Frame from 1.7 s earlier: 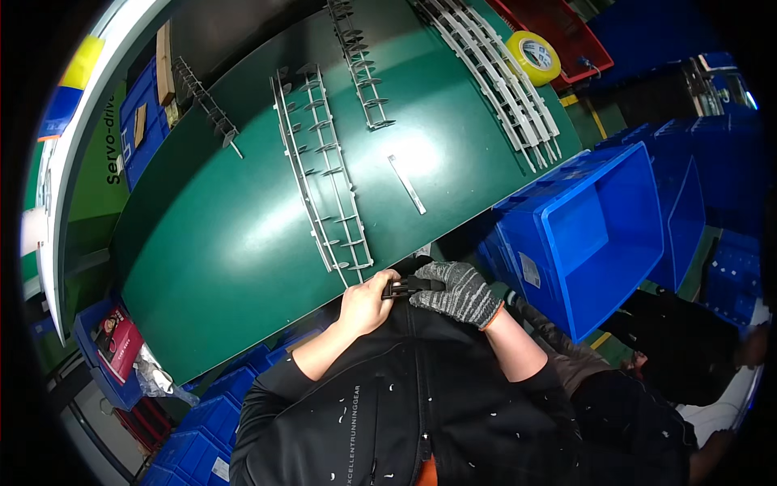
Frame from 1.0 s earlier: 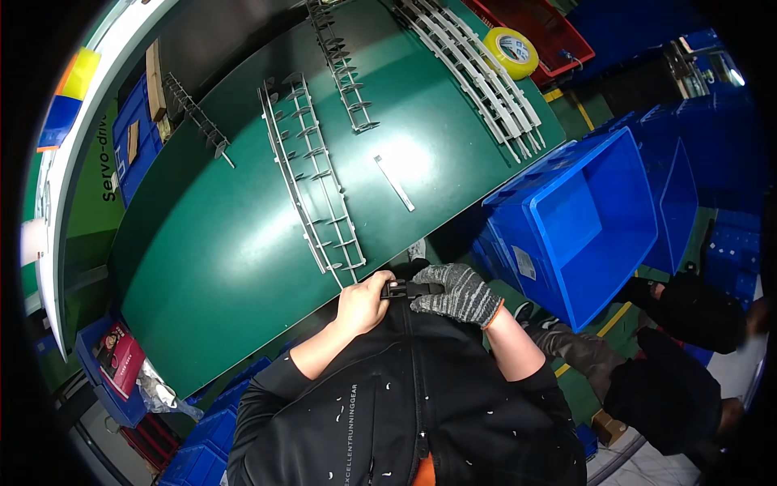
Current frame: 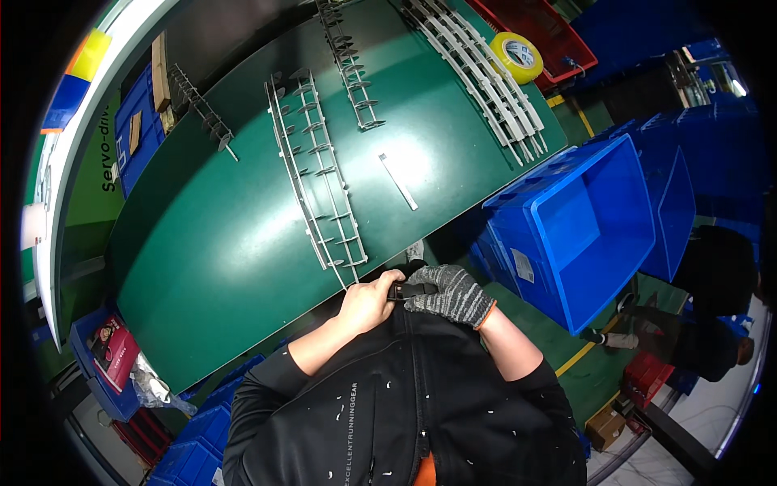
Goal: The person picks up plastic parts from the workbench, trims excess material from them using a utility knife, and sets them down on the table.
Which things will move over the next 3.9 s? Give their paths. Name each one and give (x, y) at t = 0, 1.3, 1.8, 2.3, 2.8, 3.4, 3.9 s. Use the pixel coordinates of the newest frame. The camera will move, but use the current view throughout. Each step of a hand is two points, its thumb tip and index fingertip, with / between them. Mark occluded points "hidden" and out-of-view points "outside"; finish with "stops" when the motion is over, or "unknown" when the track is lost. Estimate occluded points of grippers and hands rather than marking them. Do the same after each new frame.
metal utility knife: (398, 182) (398, 182) (388, 185) (335, 153) (321, 165) (309, 148) (320, 124)
long grey finned plastic part: (294, 180) (294, 180) (280, 173) (279, 217) (284, 247) (280, 250) (280, 232)
left hand: (387, 300)/(397, 276) (322, 268)/(309, 257) (297, 214)/(291, 197) (304, 306)/(307, 284) (311, 328)/(318, 308) (308, 319)/(315, 281) (313, 310)/(326, 293)
right hand: (410, 305)/(411, 285) (409, 210)/(413, 177) (406, 200)/(409, 188) (339, 176)/(331, 166) (337, 180)/(335, 188) (332, 162)/(325, 169) (329, 147)/(325, 154)

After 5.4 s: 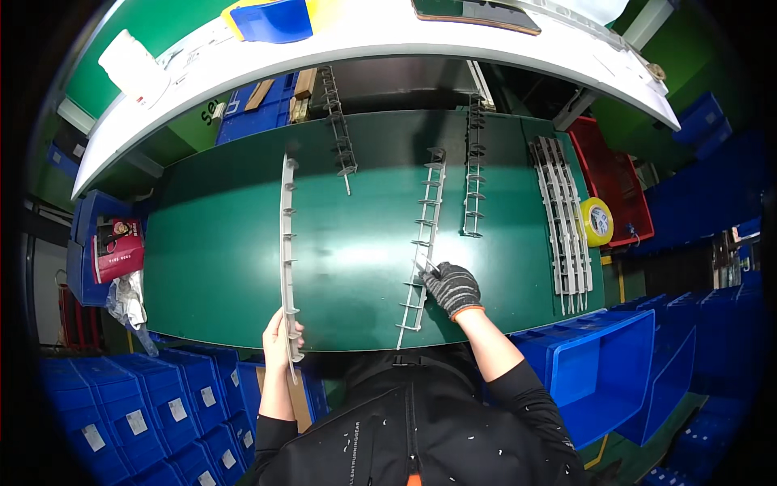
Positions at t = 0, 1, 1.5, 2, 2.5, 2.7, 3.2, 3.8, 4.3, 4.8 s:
metal utility knife: (432, 267) hidden hidden (439, 290) (444, 239) (447, 234) (431, 237) (435, 241) stops
long grey finned plastic part: (425, 241) (367, 272) (394, 271) (399, 274) (417, 259) (419, 251) (418, 218) (413, 211) (416, 242) (408, 248)
left hand: (288, 318)/(294, 310) (322, 260)/(331, 240) (319, 262)/(330, 248) (302, 260)/(307, 254) (333, 278)/(338, 273) (356, 289)/(360, 284) (356, 296)/(359, 289) (335, 288)/(339, 280) (335, 302)/(340, 297) (336, 312)/(340, 306)
right hand: (426, 276)/(440, 275) (439, 337)/(426, 322) (444, 348)/(437, 343) (435, 332)/(424, 320) (426, 264)/(421, 267) (425, 256)/(421, 258) (411, 258)/(411, 262) (389, 290)/(387, 287) (406, 264)/(406, 265) (406, 256)/(407, 268)

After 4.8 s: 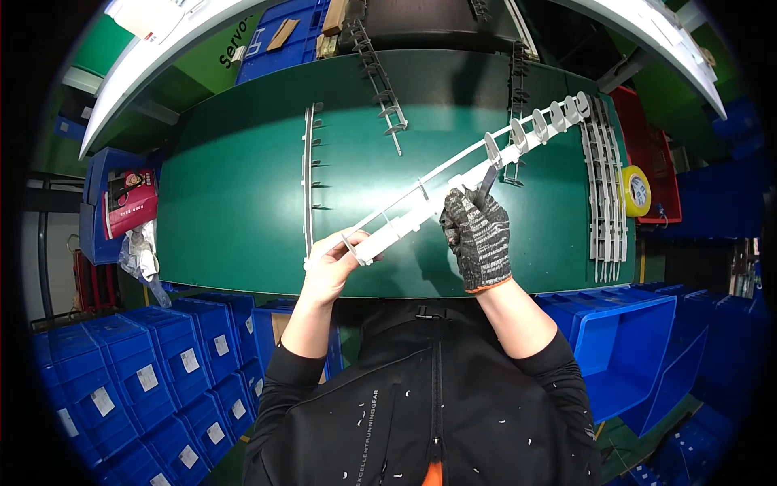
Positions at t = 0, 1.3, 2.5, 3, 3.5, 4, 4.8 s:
metal utility knife: (487, 182) hidden (412, 236) (473, 216) (455, 211) (503, 199) (579, 169)
long grey finned plastic part: (452, 186) (412, 191) (384, 222) (392, 231) (421, 219) (429, 233) (496, 196)
left hand: (366, 252)/(371, 246) (402, 147)/(438, 186) (379, 197)/(400, 209) (388, 206)/(407, 224) (417, 222)/(416, 236) (425, 225)/(418, 243) (404, 244)/(419, 242)
right hand: (452, 193)/(451, 207) (377, 300)/(370, 289) (425, 253)/(430, 246) (485, 227)/(473, 232) (470, 226)/(471, 228) (489, 216)/(482, 220) (552, 170)/(547, 174)

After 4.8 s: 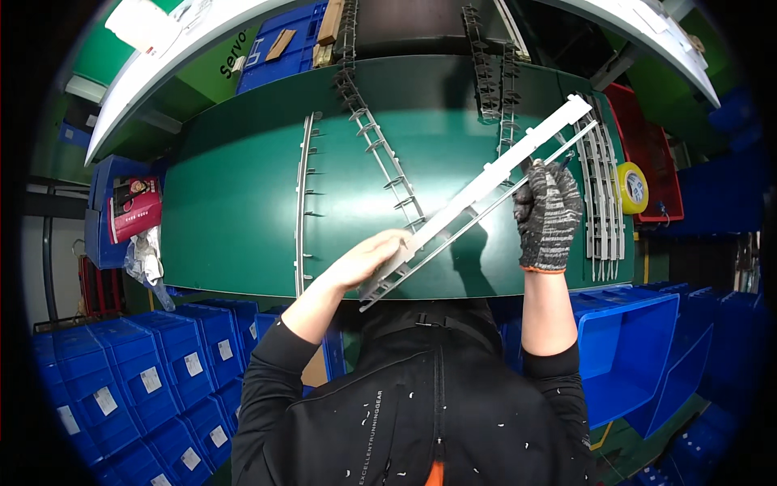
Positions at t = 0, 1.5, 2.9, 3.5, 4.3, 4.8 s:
metal utility knife: (565, 164) (425, 230) (374, 222) (373, 237) (376, 238) (376, 220)
long grey finned plastic part: (302, 198) (302, 198) (290, 223) (314, 242) (314, 243) (322, 222)
long grey finned plastic part: (483, 194) (450, 153) (341, 204) (335, 231) (338, 232) (337, 202)
left hand: (396, 243)/(412, 242) (400, 233)/(408, 243) (311, 266)/(301, 251) (336, 273)/(347, 261) (336, 274)/(348, 263) (351, 262)/(351, 248)
right hand: (537, 166)/(533, 170) (438, 248)/(444, 240) (380, 236)/(383, 216) (371, 258)/(364, 247) (375, 263)/(368, 249) (373, 244)/(376, 216)

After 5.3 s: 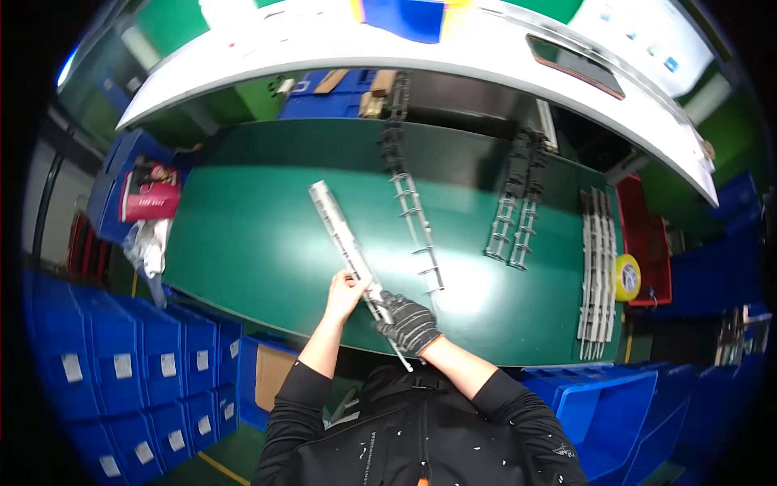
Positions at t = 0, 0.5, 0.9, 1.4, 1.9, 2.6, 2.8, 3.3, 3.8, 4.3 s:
metal utility knife: (475, 305) (541, 322) (557, 345) (534, 301) hidden hidden hidden hidden hidden hidden
long grey finned plastic part: (350, 253) (524, 255) (571, 264) (576, 270) stops
long grey finned plastic part: (356, 255) (528, 258) (575, 266) (579, 271) stops
long grey finned plastic part: (529, 207) (529, 207) (529, 207) (529, 207) (529, 207) (517, 253) (516, 253) (514, 256) (513, 258) (488, 246)
long grey finned plastic part: (413, 213) (413, 213) (413, 213) (413, 213) (413, 213) (421, 236) (409, 244) (327, 266) (430, 241) (430, 241)
long grey finned plastic part: (509, 198) (509, 198) (509, 198) (509, 198) (509, 198) (492, 256) (491, 256) (488, 258) (487, 257) (465, 248)
long grey finned plastic part: (399, 97) (399, 97) (399, 97) (399, 97) (399, 97) (399, 97) (399, 97) (399, 97) (399, 97) (411, 183)
left hand: (365, 280)/(353, 276) (522, 263)/(509, 252) (567, 273)/(555, 264) (480, 232)/(476, 212) (423, 271)/(401, 247) (418, 321)/(417, 295) (397, 332)/(395, 308) (348, 355)/(341, 335) (418, 219)/(409, 192) (414, 263)/(407, 243)
right hand: (376, 326)/(384, 296) (536, 333)/(540, 322) (559, 353)/(560, 339) (535, 314)/(535, 300) (479, 264)/(478, 249) (468, 347)/(467, 329) (466, 344)/(467, 327) (467, 344)/(470, 327) (495, 318)/(509, 302) (466, 292)/(483, 272)

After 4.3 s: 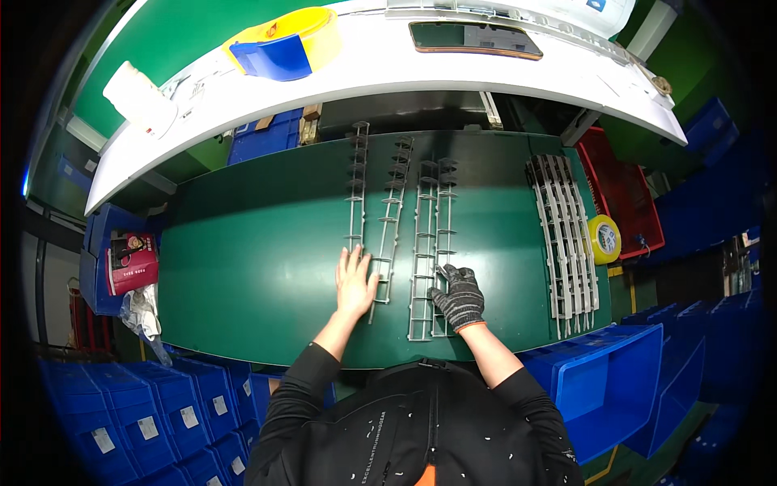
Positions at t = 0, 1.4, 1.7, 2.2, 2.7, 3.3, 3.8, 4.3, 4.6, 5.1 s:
metal utility knife: hidden (481, 246) (497, 259) (527, 264) (456, 289) (465, 299) (462, 324) (479, 303) stops
long grey finned plastic part: (444, 243) (432, 263) stops
long grey finned plastic part: (424, 249) (409, 266) stops
long grey finned plastic part: (357, 197) (435, 332) (462, 330) (460, 314) (440, 362) (511, 371) (512, 346) (514, 326) (509, 329) (511, 307)
left hand: (377, 275)/(366, 257) (372, 374)/(366, 365) (366, 382)/(371, 368) (354, 345)/(368, 336) (396, 338)/(410, 323) (409, 350)/(420, 331) (420, 340)/(432, 328) (425, 335)/(433, 320) (443, 336)/(456, 326) (416, 344)/(427, 341)
right hand: (434, 292)/(449, 268) (455, 258)/(458, 264) (469, 270)/(469, 271) (492, 272)/(491, 275) (456, 306)/(451, 291) (479, 309)/(475, 309) (472, 332)/(473, 329) (487, 313)/(491, 309) (492, 286)/(472, 284) (513, 276)/(497, 285)

